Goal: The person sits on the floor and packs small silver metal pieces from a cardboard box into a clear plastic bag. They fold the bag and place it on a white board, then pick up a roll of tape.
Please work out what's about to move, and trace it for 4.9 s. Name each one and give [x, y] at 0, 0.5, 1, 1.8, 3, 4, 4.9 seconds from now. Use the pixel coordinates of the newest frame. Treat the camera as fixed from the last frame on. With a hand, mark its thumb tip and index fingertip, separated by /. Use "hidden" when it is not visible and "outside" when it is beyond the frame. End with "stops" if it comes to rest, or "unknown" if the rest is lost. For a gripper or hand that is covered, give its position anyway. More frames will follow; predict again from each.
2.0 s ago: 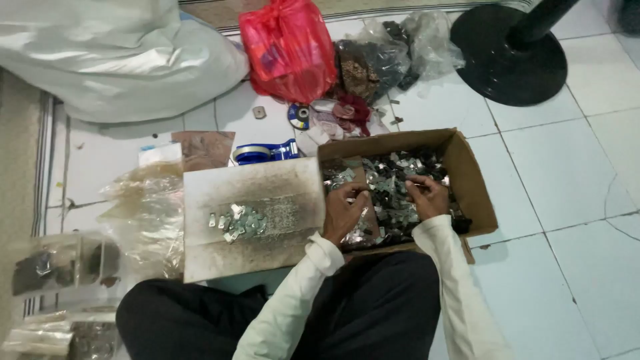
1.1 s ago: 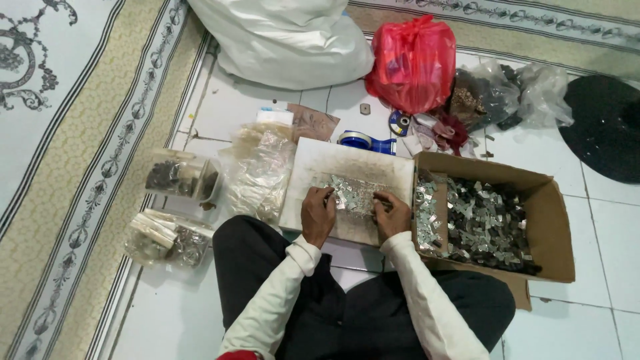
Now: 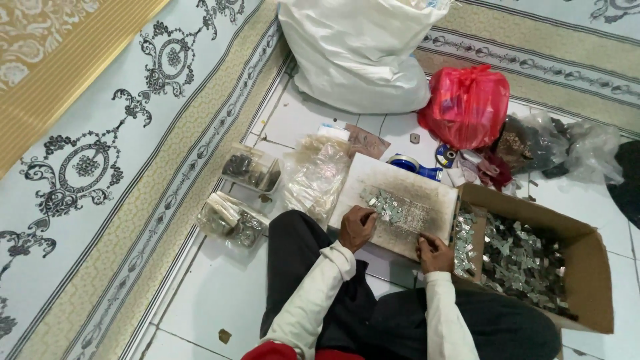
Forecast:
small clear plastic bag: hidden hidden hidden [348, 166] [370, 179] [374, 171] [389, 185]
left hand: [378, 214]/[375, 213] [336, 188]/[336, 185] [311, 178]/[304, 168] [345, 156]/[347, 157] [365, 170]/[363, 175] [358, 161]/[360, 160] [378, 174]/[381, 170]
right hand: [418, 239]/[420, 234] [416, 238]/[417, 234] [415, 237]/[418, 234] [399, 212]/[396, 202] [375, 184]/[383, 187] [401, 183]/[400, 179] [417, 206]/[416, 198]

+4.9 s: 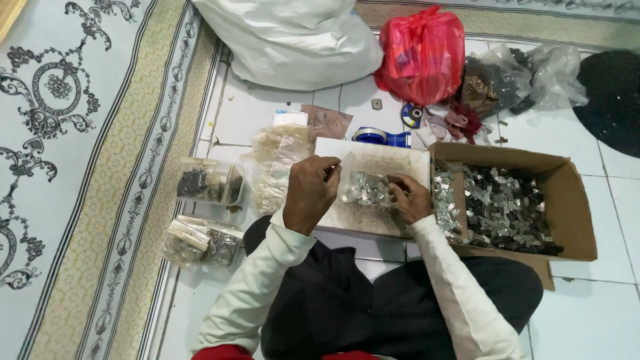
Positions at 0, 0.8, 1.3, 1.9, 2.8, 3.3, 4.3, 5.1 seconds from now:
small clear plastic bag: [354, 178] [364, 175] [362, 177] [347, 171] [358, 179] [364, 176] [353, 174] [334, 178]
small silver metal piece: [390, 185] [362, 169] [359, 162] hidden hidden hidden hidden hidden
small silver metal piece: hidden hidden hidden [368, 194] [407, 175] [362, 167] hidden hidden
left hand: [340, 169]/[341, 163] [353, 167]/[353, 163] [354, 160]/[356, 157] [334, 160]/[338, 156] [347, 167]/[349, 161] [359, 164]/[361, 160] [334, 161]/[338, 159] [320, 169]/[322, 163]
right hand: [390, 184]/[388, 176] [367, 171]/[362, 165] [365, 168]/[359, 156] [370, 202]/[369, 193] [406, 181]/[410, 170] [362, 169]/[365, 168] [369, 175]/[372, 173] [354, 192]/[360, 181]

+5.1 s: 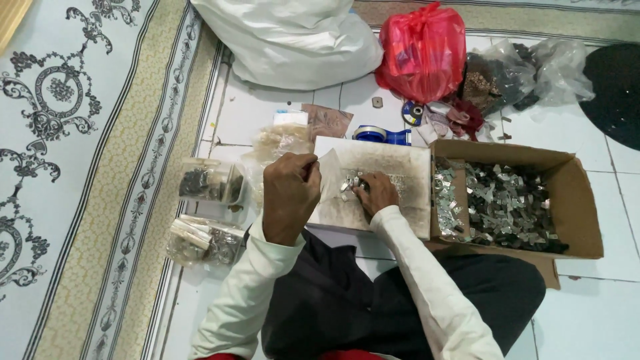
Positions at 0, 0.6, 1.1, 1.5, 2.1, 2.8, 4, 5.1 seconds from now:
small clear plastic bag: [330, 174] [341, 173] [347, 171] [353, 176] [352, 171] [344, 178] [356, 188] [364, 186]
small silver metal piece: hidden [376, 183] [396, 160] [348, 162] hidden hidden hidden hidden
small silver metal piece: hidden hidden hidden hidden hidden hidden [376, 203] [402, 177]
left hand: [316, 165]/[318, 160] [327, 163]/[330, 159] [332, 161]/[335, 158] [340, 160]/[342, 158] [334, 158]/[335, 155] [330, 162]/[331, 157] [342, 170]/[344, 166] [350, 170]/[351, 166]
right hand: [355, 190]/[361, 178] [377, 185]/[379, 185] [398, 166]/[399, 166] [358, 167]/[351, 158] [382, 154]/[379, 147] [370, 201]/[372, 190] [376, 209]/[375, 198] [405, 181]/[402, 179]

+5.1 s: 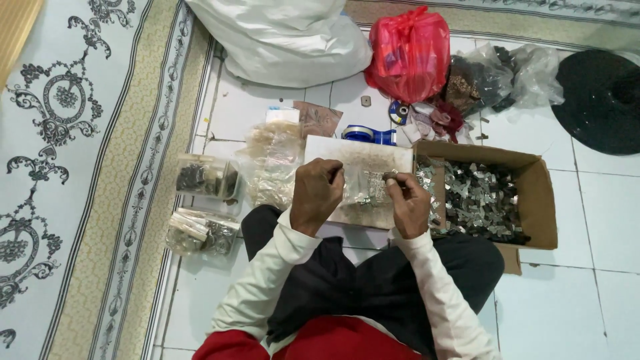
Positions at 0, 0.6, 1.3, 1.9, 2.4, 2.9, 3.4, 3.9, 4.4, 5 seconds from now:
small silver metal piece: hidden hidden [375, 198] [367, 185] hidden hidden hidden hidden hidden hidden
small silver metal piece: hidden hidden hidden hidden hidden hidden [383, 184] [361, 178] hidden hidden
right hand: [390, 180]/[387, 179] [382, 175]/[380, 165] [375, 200]/[376, 195] [373, 190]/[370, 183] [372, 188]/[367, 177] [361, 200]/[363, 197] [384, 188]/[383, 183] [366, 184]/[364, 180] [381, 168]/[381, 163] [368, 192]/[369, 185]

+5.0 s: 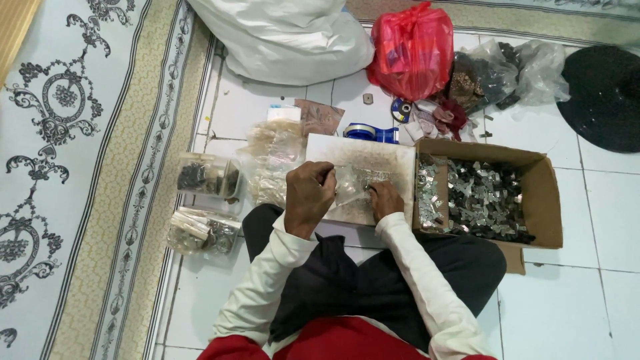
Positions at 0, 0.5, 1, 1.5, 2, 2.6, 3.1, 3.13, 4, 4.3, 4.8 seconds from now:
small silver metal piece: hidden hidden [376, 184] [380, 168] hidden hidden hidden hidden hidden hidden hidden
small silver metal piece: hidden hidden hidden hidden hidden hidden [368, 193] [370, 193] [364, 190] [356, 174] hidden
right hand: [370, 191]/[371, 184] [371, 189]/[374, 186] [375, 189]/[376, 184] [385, 170]/[386, 164] [374, 169]/[372, 165] [366, 198]/[373, 198] [367, 196]/[369, 190] [367, 196]/[370, 191] [367, 194]/[366, 189] [355, 179]/[361, 167] [370, 163]/[373, 158]

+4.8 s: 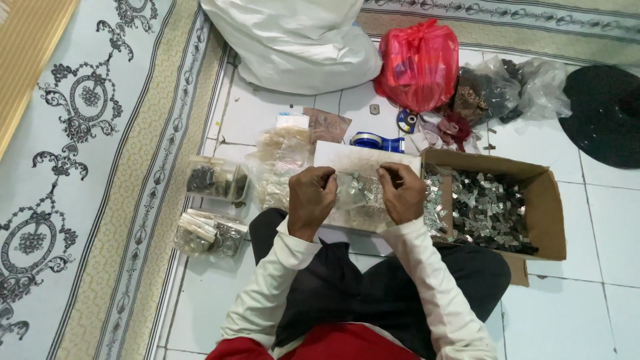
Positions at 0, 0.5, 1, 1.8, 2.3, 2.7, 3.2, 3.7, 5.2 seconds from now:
small silver metal piece: hidden hidden hidden [375, 182] [348, 195] hidden hidden hidden hidden
right hand: [379, 169]/[382, 165] [370, 198]/[370, 194] [368, 197]/[370, 192] [375, 188]/[380, 187] [352, 197]/[355, 193] [371, 175]/[371, 170] [357, 188]/[366, 181] [360, 190]/[365, 184] [354, 193]/[360, 184]

